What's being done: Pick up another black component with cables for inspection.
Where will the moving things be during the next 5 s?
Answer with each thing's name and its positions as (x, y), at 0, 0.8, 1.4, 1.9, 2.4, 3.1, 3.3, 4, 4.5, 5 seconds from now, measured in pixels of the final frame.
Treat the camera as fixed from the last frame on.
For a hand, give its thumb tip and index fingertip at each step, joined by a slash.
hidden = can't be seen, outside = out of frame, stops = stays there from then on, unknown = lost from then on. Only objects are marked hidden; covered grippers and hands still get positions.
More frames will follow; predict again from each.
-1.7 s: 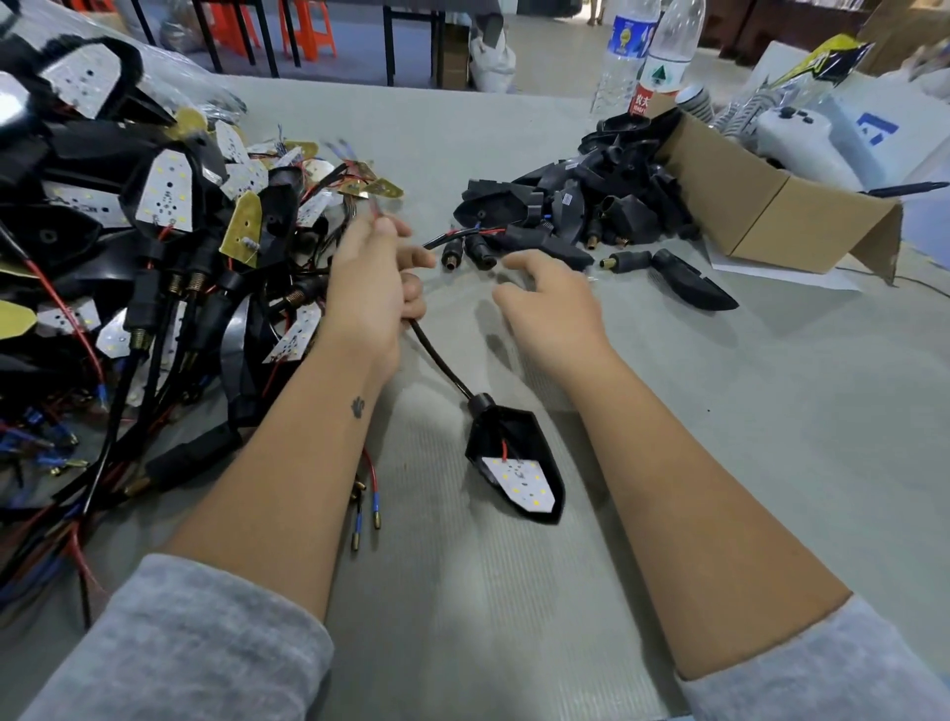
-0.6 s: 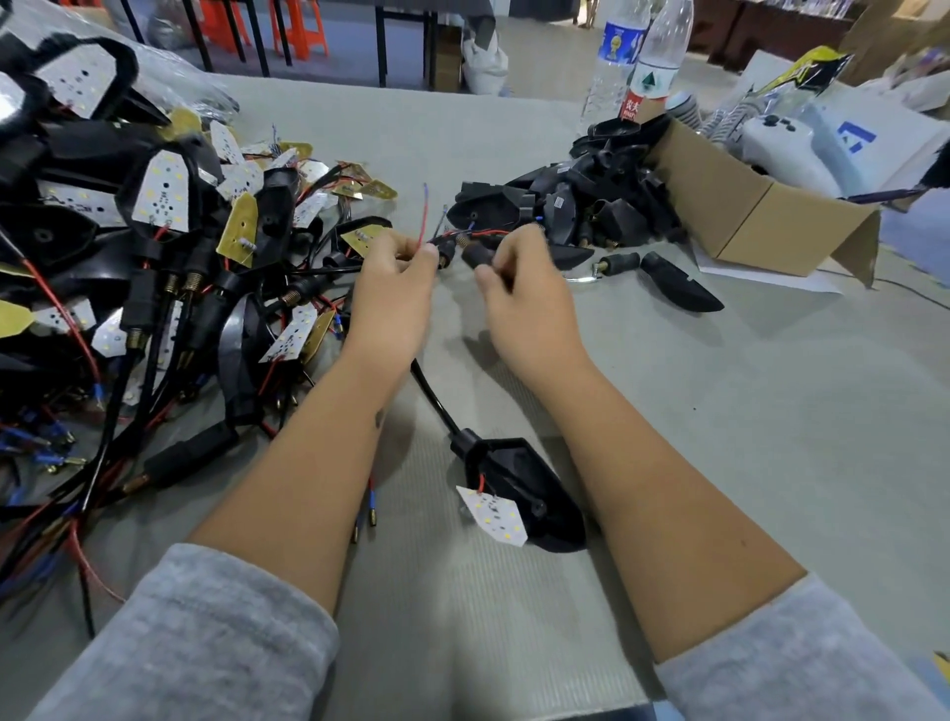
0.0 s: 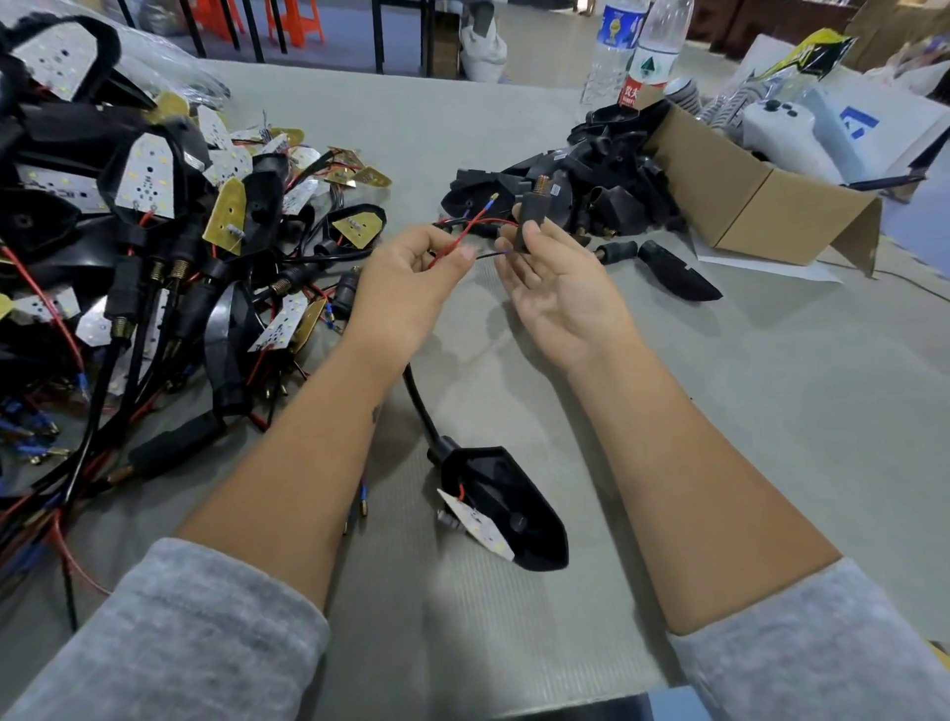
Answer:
black lamp housing with LED board and cable: (505, 505) (506, 533) (504, 540) (504, 542) (501, 554) (478, 585) (477, 588) (479, 575) (479, 573) (480, 558)
black rubber stem with threaded bolt: (534, 211) (522, 229) (528, 237) (520, 239) (497, 242) (508, 243) (509, 243) (499, 252) (501, 257) (517, 246)
left hand: (470, 244)/(469, 258) (461, 249)/(467, 256) (467, 242)/(478, 250) (469, 246)/(481, 252) (455, 243)/(462, 258) (481, 262)/(465, 255) (474, 285)/(472, 256) (482, 274)/(455, 241) (431, 204)/(445, 210) (459, 242)/(466, 254)
right hand: (516, 229)/(519, 218) (509, 223)/(500, 227) (515, 229)/(501, 233) (506, 234)/(494, 231) (477, 242)/(475, 244) (488, 239)/(498, 244) (491, 240)/(500, 241) (490, 229)/(491, 243) (527, 231)/(502, 233) (546, 230)/(528, 229)

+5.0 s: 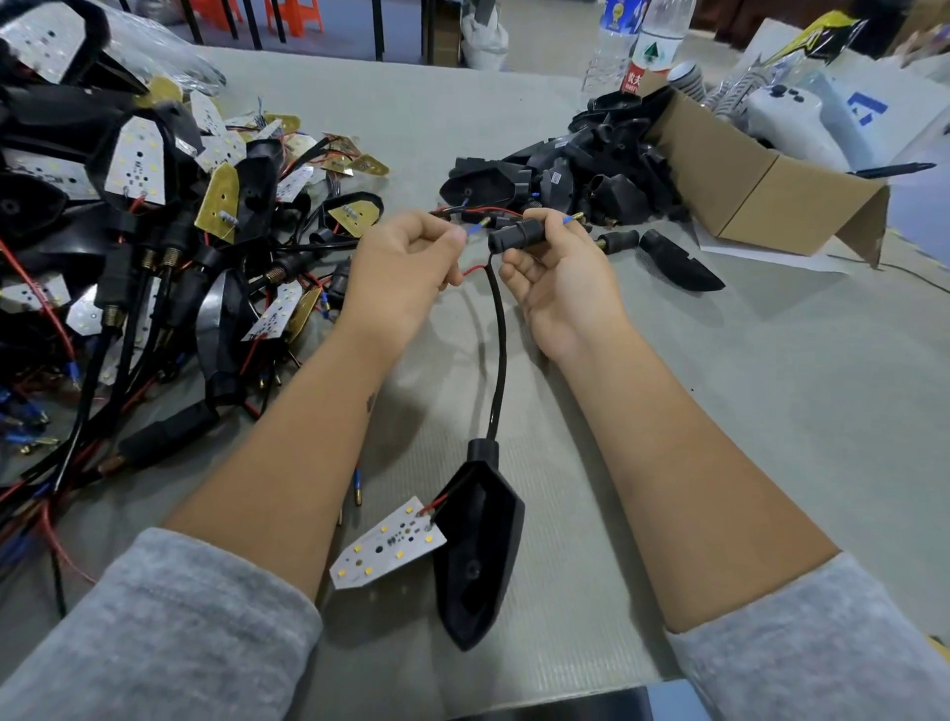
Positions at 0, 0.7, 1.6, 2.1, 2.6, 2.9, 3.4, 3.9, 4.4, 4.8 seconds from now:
black lamp housing with LED board and cable: (478, 550) (479, 551) (479, 549) (482, 551) (481, 551) (483, 546) (483, 543) (481, 543) (486, 539) (491, 530)
black rubber stem with threaded bolt: (517, 235) (519, 234) (506, 232) (507, 234) (498, 236) (505, 231) (494, 236) stops
left hand: (457, 230)/(464, 242) (464, 245)/(468, 255) (468, 237)/(476, 249) (473, 242)/(473, 251) (464, 236)/(470, 257) (448, 228)/(457, 240) (471, 246)/(469, 260) (464, 238)/(467, 251) (458, 247)/(462, 248) (477, 249)/(473, 261)
right hand: (546, 218)/(527, 217) (548, 216)/(528, 214) (536, 212)/(512, 212) (532, 215)/(514, 218) (523, 217)/(506, 217) (535, 215)/(515, 211) (497, 232)/(503, 219) (497, 227)/(500, 222) (498, 226)/(505, 222) (502, 226)/(510, 222)

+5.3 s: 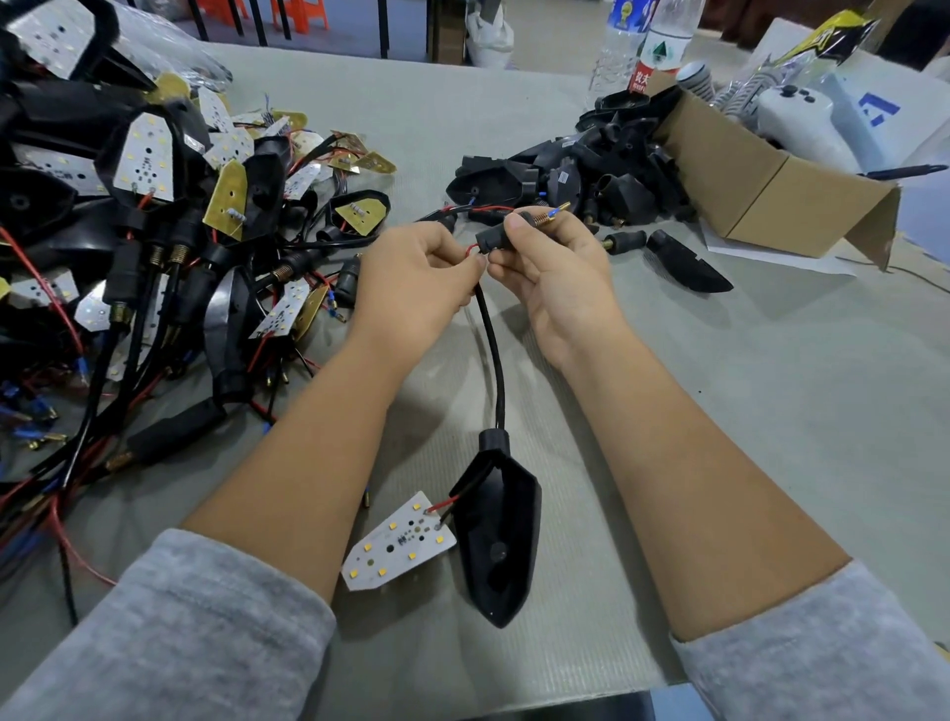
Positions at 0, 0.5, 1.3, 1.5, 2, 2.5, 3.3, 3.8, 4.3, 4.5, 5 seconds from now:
black lamp housing with LED board and cable: (496, 532) (497, 532) (497, 541) (496, 543) (489, 527) (488, 505) (482, 482) (475, 439) (463, 397) (465, 397) (467, 389)
black rubber stem with threaded bolt: (499, 236) (502, 233) (502, 237) (505, 236) (508, 241) (525, 231) (514, 245) (518, 250) (530, 241) (521, 246) (517, 236)
left hand: (479, 253)/(476, 267) (481, 254)/(479, 249) (474, 248)/(479, 252) (481, 243)/(482, 249) (492, 262)/(488, 257) (506, 282)/(513, 303) (499, 272)/(504, 293) (501, 272)/(510, 304) (500, 274)/(514, 308) (501, 270)/(516, 300) (499, 248)/(514, 291)
right hand: (506, 227)/(512, 222) (509, 222)/(517, 223) (504, 213)/(516, 231) (509, 208)/(521, 229) (503, 219)/(507, 221) (534, 208)/(534, 208) (497, 226)/(504, 228) (512, 219)/(515, 228) (534, 209)/(534, 223) (519, 214)/(520, 215) (517, 207)/(518, 227)

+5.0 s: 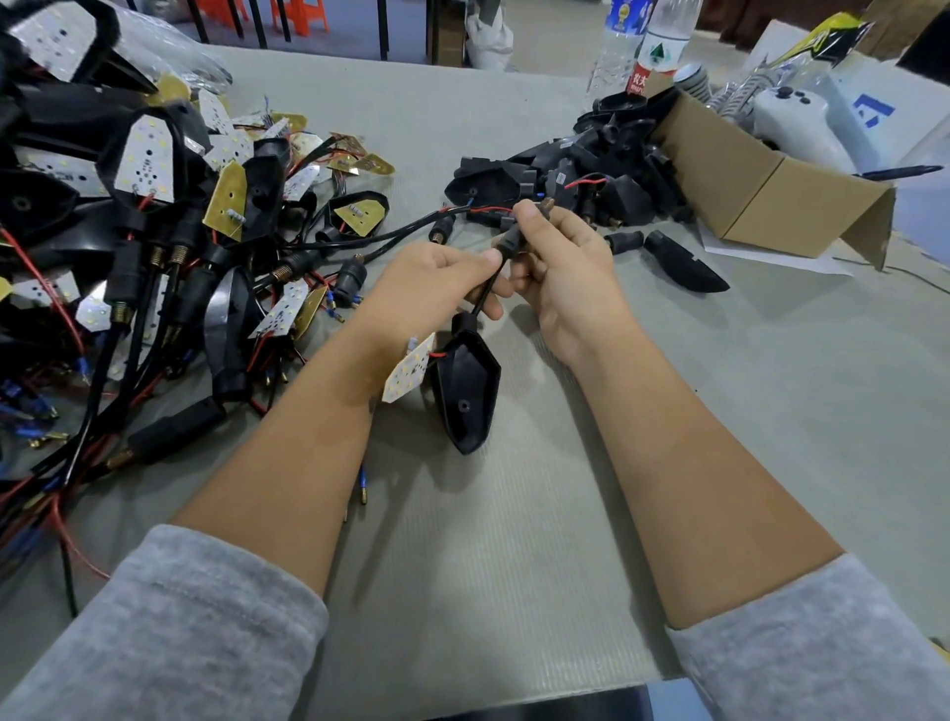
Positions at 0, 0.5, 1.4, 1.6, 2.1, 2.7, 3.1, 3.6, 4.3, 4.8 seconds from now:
black lamp housing with LED board and cable: (466, 389) (470, 362) (472, 286) (472, 285) (459, 279) (467, 255) (462, 245) (461, 240) (465, 243) (445, 235)
black rubber stem with threaded bolt: (515, 238) (510, 243) (598, 229) (588, 228) (541, 221) (567, 220) (564, 215) (574, 217) stops
left hand: (497, 250)/(513, 292) (488, 251)/(509, 285) (482, 245)/(463, 226) (462, 272)/(452, 226) (454, 251)/(440, 227) (440, 210)/(433, 250) (459, 208)/(465, 235) (433, 203)/(445, 238) (453, 223)/(466, 226) (430, 218)/(437, 218)
right hand: (515, 209)/(516, 228) (500, 221)/(503, 228) (570, 229)/(595, 223) (539, 239)/(554, 223) (493, 246)/(502, 220) (514, 236)/(526, 220) (503, 226)/(515, 220) (520, 209)/(506, 211) (534, 204)/(505, 217) (602, 193)/(529, 212)

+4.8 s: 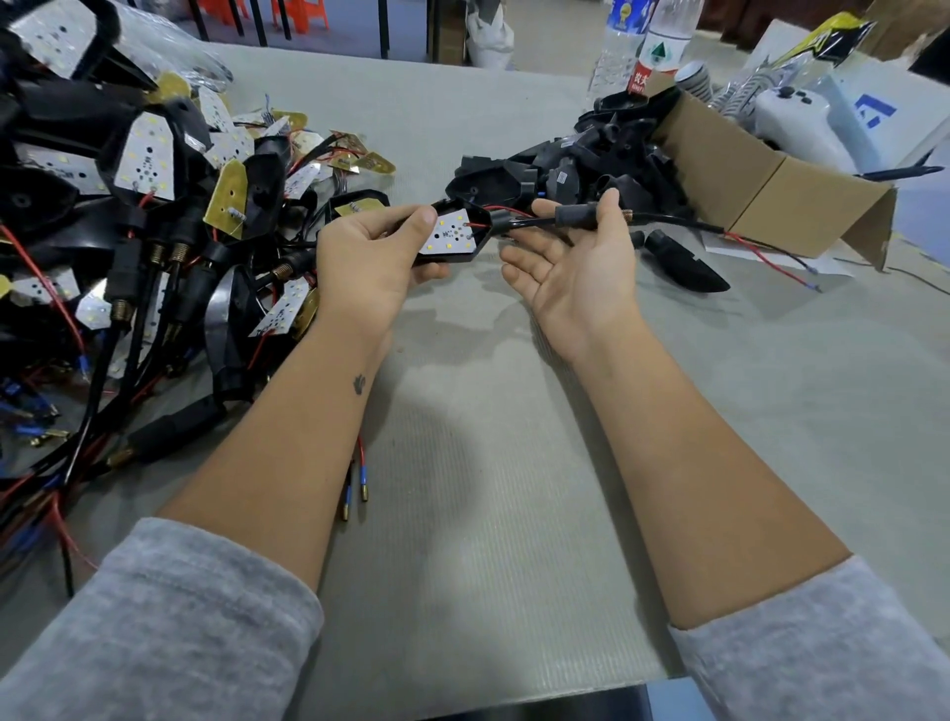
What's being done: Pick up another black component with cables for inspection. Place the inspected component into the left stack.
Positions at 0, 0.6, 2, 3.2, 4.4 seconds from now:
black lamp housing with LED board and cable: (445, 233) (446, 237) (426, 216) (381, 221) (125, 128)
black rubber stem with threaded bolt: (582, 216) (549, 221) (523, 224) (474, 234) hidden
left hand: (431, 216)/(437, 217) (426, 221)/(437, 219) (400, 188)/(418, 209) (353, 194)/(400, 214) (127, 130)/(135, 182)
right hand: (603, 192)/(530, 210) (579, 201)/(552, 218) (601, 222)/(591, 227) (535, 240)/(521, 234) (227, 226)/(202, 234)

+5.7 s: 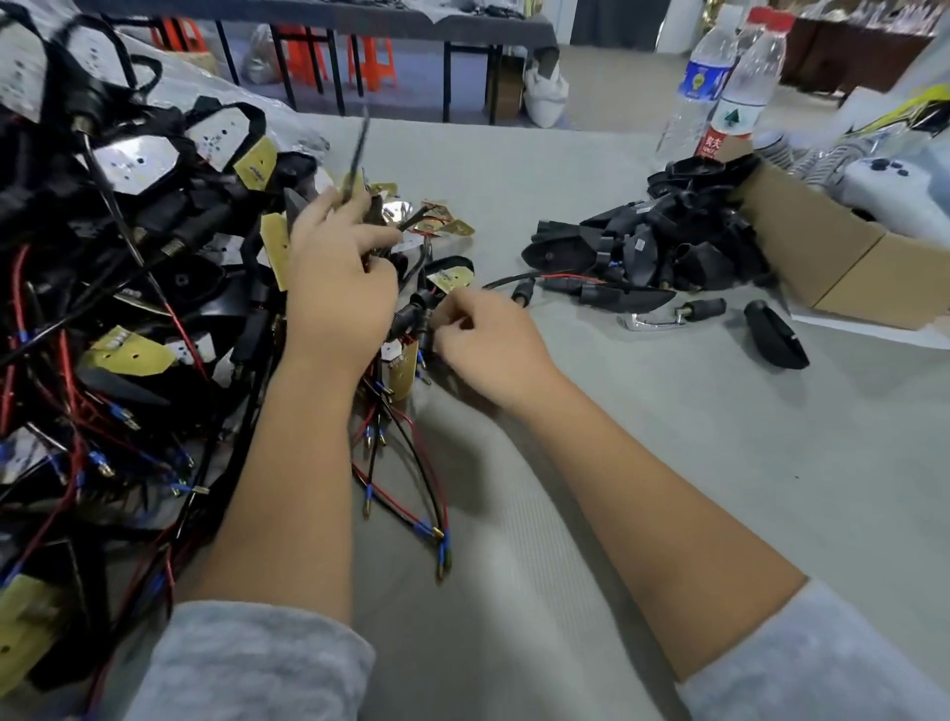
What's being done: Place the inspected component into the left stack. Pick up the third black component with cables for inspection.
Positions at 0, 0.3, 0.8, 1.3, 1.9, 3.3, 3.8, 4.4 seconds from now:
black lamp housing with LED board and cable: hidden hidden hidden (611, 224) (703, 188) (820, 351) (821, 350) (827, 355)
left hand: (358, 260)/(392, 224) (378, 265)/(387, 215) (399, 291)/(382, 229) (405, 278)/(397, 271) (489, 275)/(487, 285) (540, 316)/(523, 326) (525, 305)/(536, 303) (568, 267)/(570, 271)
right hand: (441, 335)/(432, 330) (444, 270)/(426, 237) (426, 267)/(425, 249) (549, 251)/(525, 237) (690, 230)/(668, 202) (605, 337)/(621, 280) (588, 335)/(579, 321) (610, 332)/(599, 334)

